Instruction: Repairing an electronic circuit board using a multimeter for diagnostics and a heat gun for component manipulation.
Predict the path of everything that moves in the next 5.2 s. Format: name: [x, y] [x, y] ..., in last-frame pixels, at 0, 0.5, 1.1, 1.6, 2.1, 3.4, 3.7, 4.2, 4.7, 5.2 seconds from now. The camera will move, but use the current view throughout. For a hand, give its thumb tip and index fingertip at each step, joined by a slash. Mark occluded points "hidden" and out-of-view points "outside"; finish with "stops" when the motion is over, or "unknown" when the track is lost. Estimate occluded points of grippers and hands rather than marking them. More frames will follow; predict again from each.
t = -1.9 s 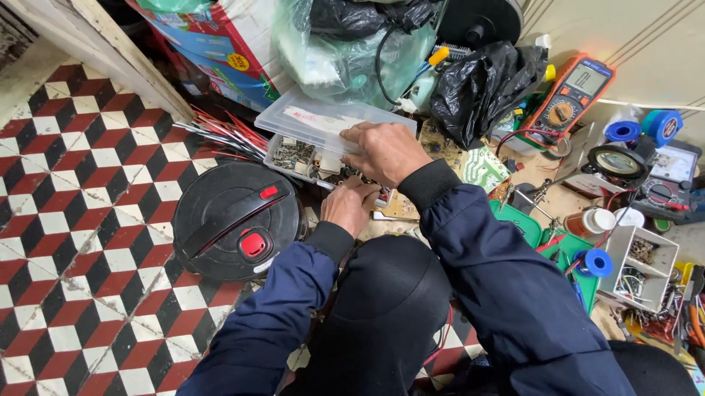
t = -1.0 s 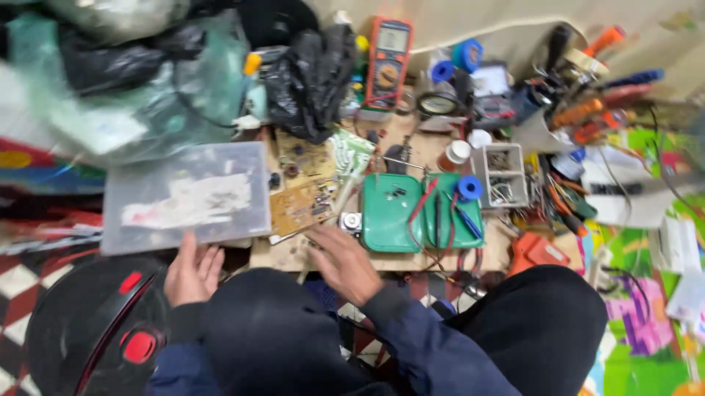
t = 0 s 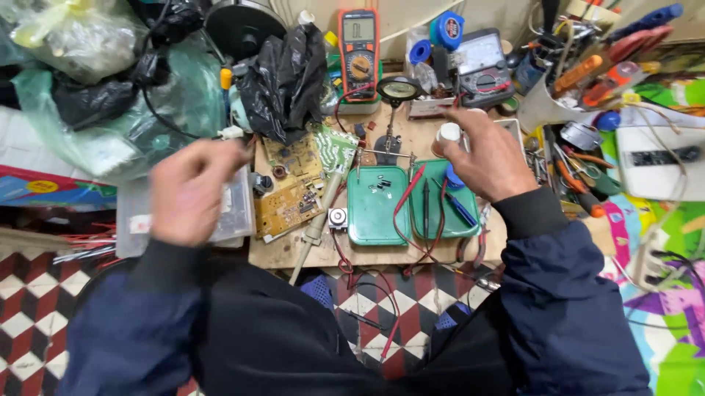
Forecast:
small orange-brown circuit board: [290, 206] [297, 201] [299, 197] [296, 183] [291, 180] [394, 156] [389, 146] [400, 147] [395, 136] [394, 142]
left hand: [237, 153]/[243, 152] [294, 209]/[289, 185] [299, 219]/[291, 180] [303, 208]/[289, 179] [297, 200]/[282, 161] [334, 115]/[350, 108] [334, 103]/[346, 100] [340, 117]/[341, 110] [339, 109]/[339, 100] [337, 111]/[337, 105]
right hand: [441, 147]/[450, 114] [448, 175]/[449, 150] [438, 177]/[436, 154] [436, 193]/[433, 172] [402, 214]/[399, 191] [433, 164]/[428, 156] [435, 158]/[430, 160] [460, 145]/[447, 146] [460, 150]/[448, 141] [457, 152]/[446, 144]

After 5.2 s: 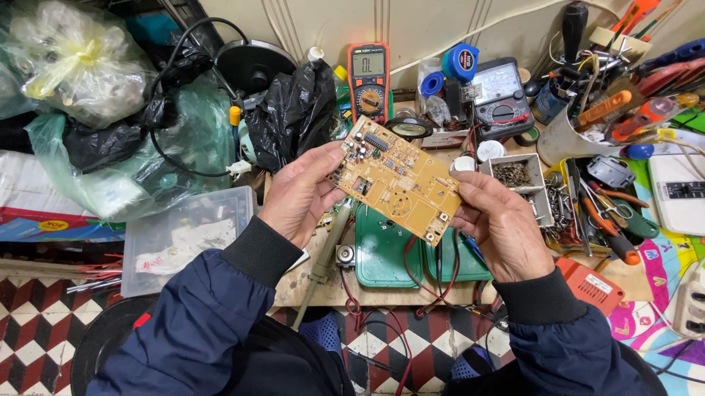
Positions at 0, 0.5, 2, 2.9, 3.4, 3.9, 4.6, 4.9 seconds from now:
small orange-brown circuit board: [400, 180] [395, 171] [250, 200] [246, 291] stops
large yellow circuit board with copper coil and green underside: hidden hidden hidden [322, 212] [305, 201] [320, 203] [288, 144] [287, 209]
crumpled black plastic bag: [291, 114] [291, 114] [291, 114] [292, 120] [281, 108] [281, 107] [260, 139] [244, 165]
left hand: [342, 152]/[343, 143] [332, 150]/[335, 143] [244, 168]/[248, 154] [277, 182]/[268, 174] [263, 150]/[273, 164] [263, 151]/[260, 156] [241, 220]/[247, 183] [239, 239]/[242, 229]
right hand: [466, 187]/[456, 177] [448, 195]/[458, 164] [374, 224]/[373, 206] [327, 178]/[330, 176] [315, 170]/[316, 177] [329, 183]/[333, 185] [365, 167]/[355, 159] [406, 214]/[406, 210]

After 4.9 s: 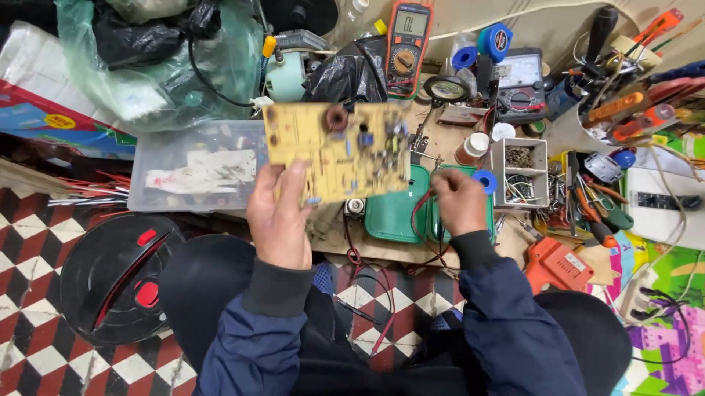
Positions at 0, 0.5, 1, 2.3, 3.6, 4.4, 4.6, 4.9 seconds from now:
large yellow circuit board with copper coil and green underside: [337, 150] [337, 193] [353, 191] [368, 213] [376, 220] [379, 226] [386, 236] [388, 232]
left hand: [302, 166]/[297, 159] [305, 199]/[293, 187] [299, 199]/[293, 178] [351, 207]/[349, 187] [365, 215]/[367, 195] [361, 215]/[364, 196] stops
right hand: [432, 179]/[431, 175] [407, 196]/[417, 189] [413, 195]/[421, 176] [375, 198]/[378, 183] [381, 196]/[392, 190] [407, 196]/[416, 188] [401, 192]/[412, 183] [391, 191]/[398, 182]

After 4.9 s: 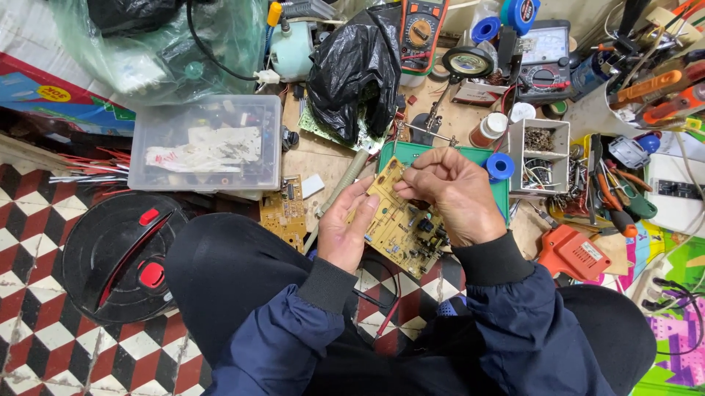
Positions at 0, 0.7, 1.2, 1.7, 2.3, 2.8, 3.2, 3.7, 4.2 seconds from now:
large yellow circuit board with copper coil and green underside: [402, 218] [401, 214] [400, 214] [392, 205] [392, 209] [398, 214] [412, 244] [355, 254] [364, 263]
left hand: [376, 200]/[373, 180] [379, 203]/[379, 181] [380, 203]/[379, 181] [381, 205]/[384, 182] [380, 206]/[383, 183] [374, 204]/[375, 181] [375, 209]/[374, 187] [318, 208]/[316, 203] [338, 201]/[338, 201]
right hand: [409, 175]/[416, 165] [409, 171]/[420, 164] [410, 172]/[419, 165] [411, 174]/[421, 163] [410, 173]/[421, 163] [412, 177]/[423, 168] [459, 200]/[465, 191] [412, 191]/[412, 185] [424, 177]/[421, 179]

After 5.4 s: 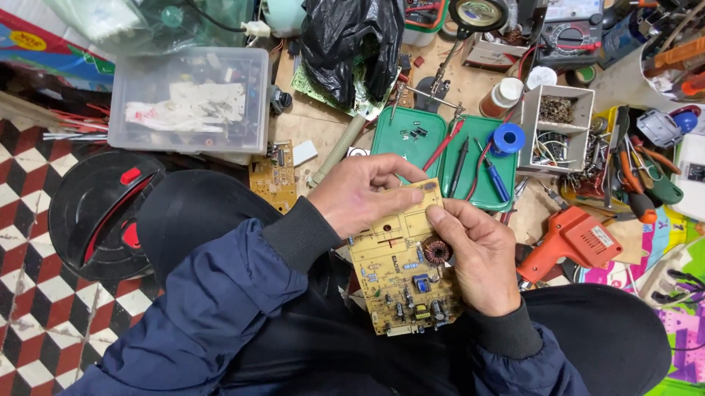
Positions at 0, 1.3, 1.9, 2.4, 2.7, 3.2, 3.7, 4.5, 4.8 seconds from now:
large yellow circuit board with copper coil and green underside: [404, 259] [405, 258] [404, 256] [404, 257] [404, 260] [401, 261] [400, 259] [443, 175] [432, 151]
left hand: [419, 200]/[420, 184] [401, 179]/[405, 190] [400, 201]/[403, 192] [399, 205]/[404, 194] [397, 205]/[404, 192] [397, 206]/[400, 192] [404, 200]/[401, 193] [408, 212]/[402, 179] [397, 217]/[387, 194]
right hand: [436, 215]/[427, 211] [443, 213]/[435, 211] [441, 218]/[433, 216] [441, 218]/[433, 216] [442, 219]/[434, 216] [438, 219]/[431, 219] [438, 217]/[429, 216] [450, 215]/[435, 197] [449, 209]/[434, 191]

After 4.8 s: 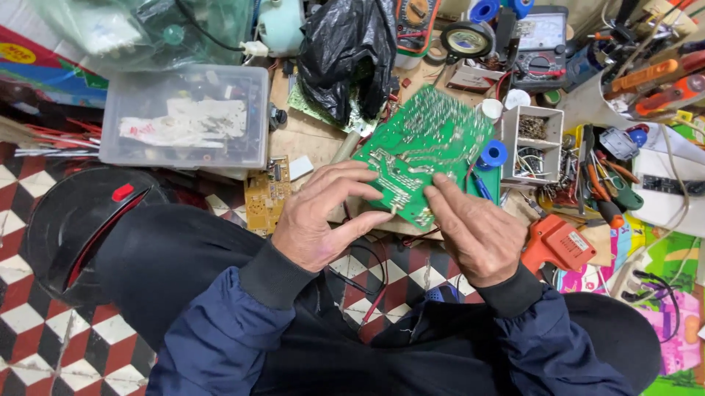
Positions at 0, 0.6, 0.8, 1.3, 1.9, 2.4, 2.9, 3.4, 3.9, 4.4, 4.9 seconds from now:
large yellow circuit board with copper coil and green underside: [424, 154] [389, 160] [388, 161] [398, 160] [404, 159] stops
orange soldering gun: [559, 244] [559, 244] [559, 244] [559, 244] [571, 251] [674, 284] [617, 149] [620, 146] [624, 178] [476, 259] [456, 257]
left hand: [390, 216]/[381, 194] [373, 207]/[365, 198] [370, 208]/[368, 202] [380, 211]/[378, 209] [392, 211]/[390, 207] [385, 211]/[381, 206] [383, 215]/[387, 205] [383, 213]/[384, 205] [389, 208]/[388, 205] [382, 213]/[381, 213] [382, 212]/[381, 213]
right hand: [439, 207]/[424, 191] [404, 200]/[396, 187] [401, 203]/[393, 189] [432, 216]/[423, 192] [518, 248]/[538, 268] [588, 253]/[589, 262] [558, 169]/[559, 186] [558, 169]/[556, 184] [548, 187]/[584, 177] [435, 272]/[442, 273] [422, 275]/[450, 248]

